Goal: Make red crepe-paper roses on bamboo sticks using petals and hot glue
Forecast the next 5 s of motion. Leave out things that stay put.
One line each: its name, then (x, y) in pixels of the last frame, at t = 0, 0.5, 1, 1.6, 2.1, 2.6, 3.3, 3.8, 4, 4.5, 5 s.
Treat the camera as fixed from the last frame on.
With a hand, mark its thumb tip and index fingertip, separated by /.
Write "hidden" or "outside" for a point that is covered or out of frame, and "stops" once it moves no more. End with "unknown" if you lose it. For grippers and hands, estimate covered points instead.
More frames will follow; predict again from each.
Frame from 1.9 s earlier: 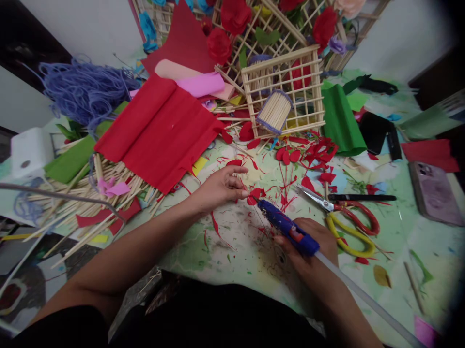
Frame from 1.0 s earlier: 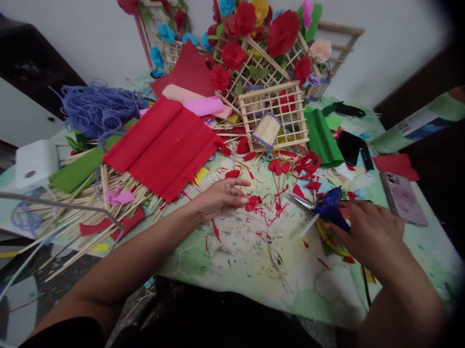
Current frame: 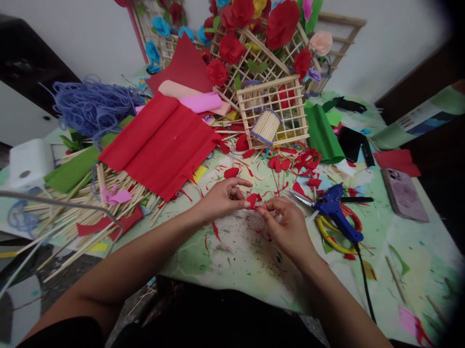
left hand: (252, 206)/(251, 187) (247, 205)/(255, 185) (252, 203)/(256, 189) (259, 205)/(255, 206) (257, 206)/(244, 210) (248, 189)/(236, 196) (262, 208)/(259, 205) (253, 195)/(249, 198) (253, 195)/(250, 198) (257, 199)/(255, 200) (257, 203)/(257, 202)
right hand: (261, 208)/(261, 214) (259, 213)/(256, 217) (258, 215)/(256, 218) (257, 213)/(259, 221) (256, 218)/(254, 222) (255, 218)/(256, 224) (257, 214)/(258, 223) (317, 194)/(316, 196) (313, 196)/(312, 196) (282, 207)/(277, 197) (259, 223)/(253, 200)

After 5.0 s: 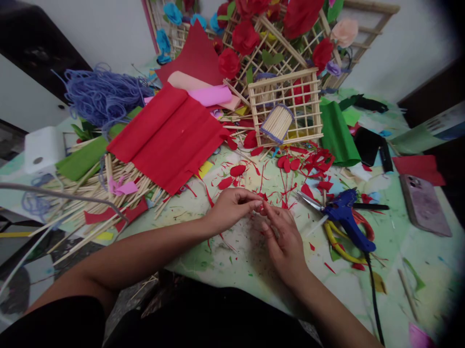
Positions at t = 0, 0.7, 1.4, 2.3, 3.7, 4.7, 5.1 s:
blue hot glue gun: (346, 215) (346, 215) (346, 215) (346, 215) (346, 215) (344, 207) (343, 205)
left hand: (264, 204)/(264, 203) (261, 205)/(263, 205) (263, 202)/(262, 204) (261, 208)/(263, 208) (258, 196)/(256, 196) stops
right hand: (265, 224)/(259, 200) (264, 225)/(257, 202) (266, 225)/(264, 202) (264, 227)/(258, 204) (305, 207)/(298, 202) (326, 208)/(335, 202) (341, 211)/(349, 207)

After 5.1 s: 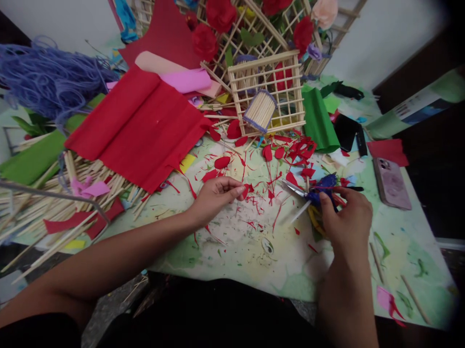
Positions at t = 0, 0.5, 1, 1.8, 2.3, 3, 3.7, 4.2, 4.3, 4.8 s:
blue hot glue gun: (324, 189) (326, 200) (326, 200) (326, 200) (324, 196) (276, 212) (265, 214) stops
right hand: (322, 195)/(329, 191) (315, 228)/(313, 230) (277, 218)/(273, 222) (274, 215)/(272, 210) (315, 207)/(331, 197) (275, 230)/(271, 225) (263, 230)/(268, 235) stops

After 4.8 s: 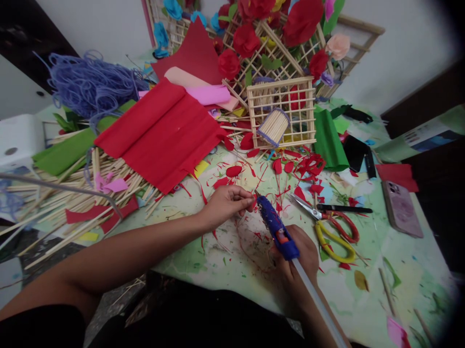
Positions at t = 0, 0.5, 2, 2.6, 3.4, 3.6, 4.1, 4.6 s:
blue hot glue gun: (277, 227) (339, 212) (329, 215) stops
left hand: (255, 202)/(251, 200) (248, 188)/(246, 187) (259, 204)/(255, 203) (265, 223)/(261, 220) (261, 214)/(256, 212) (259, 206)/(254, 205) (259, 207)/(254, 206) (261, 211)/(257, 211)
right hand: (273, 242)/(275, 246) (324, 220)/(338, 218) (289, 198)/(289, 200) (359, 193)/(359, 200) (263, 207)/(257, 215) (266, 208)/(262, 214) (268, 203)/(264, 201) (264, 205)/(260, 200)

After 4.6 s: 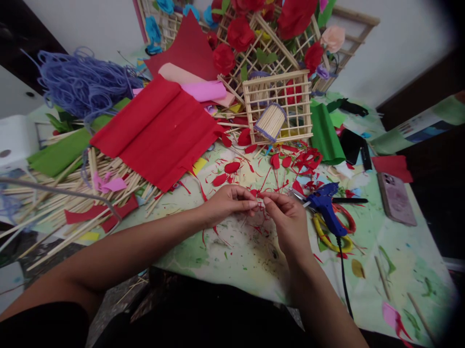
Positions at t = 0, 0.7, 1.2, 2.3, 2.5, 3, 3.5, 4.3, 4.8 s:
left hand: (260, 205)/(256, 205) (258, 204)/(260, 192) (257, 202)/(261, 190) (253, 205)/(255, 185) (253, 205)/(255, 184) (252, 204)/(255, 183) (255, 205)/(260, 192) (253, 204)/(264, 197) (256, 200)/(254, 179)
right hand: (263, 199)/(258, 194) (263, 199)/(259, 195) (263, 197)/(258, 194) (265, 196)/(270, 190) (264, 197)/(270, 192) (261, 200)/(262, 194) (259, 200)/(258, 196) (261, 199)/(257, 200) (255, 202)/(252, 208)

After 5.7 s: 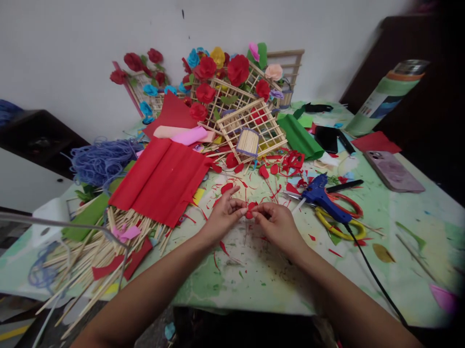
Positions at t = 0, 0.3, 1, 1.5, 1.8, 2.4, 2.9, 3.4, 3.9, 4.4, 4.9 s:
left hand: (250, 208)/(241, 186) (250, 210)/(242, 186) (250, 210)/(242, 187) (250, 213)/(243, 189) (250, 214)/(242, 188) (249, 212)/(248, 208) (249, 212)/(243, 216) (248, 211)/(241, 218) (241, 198)/(241, 205) (250, 209)/(248, 211) (249, 210)/(247, 217)
right hand: (254, 214)/(249, 217) (254, 216)/(250, 216) (297, 191)/(292, 193) (250, 212)/(252, 223) (251, 215)/(250, 222) (250, 217)/(248, 223) (250, 218)/(250, 227) (249, 220)/(252, 233) (251, 216)/(251, 224) stops

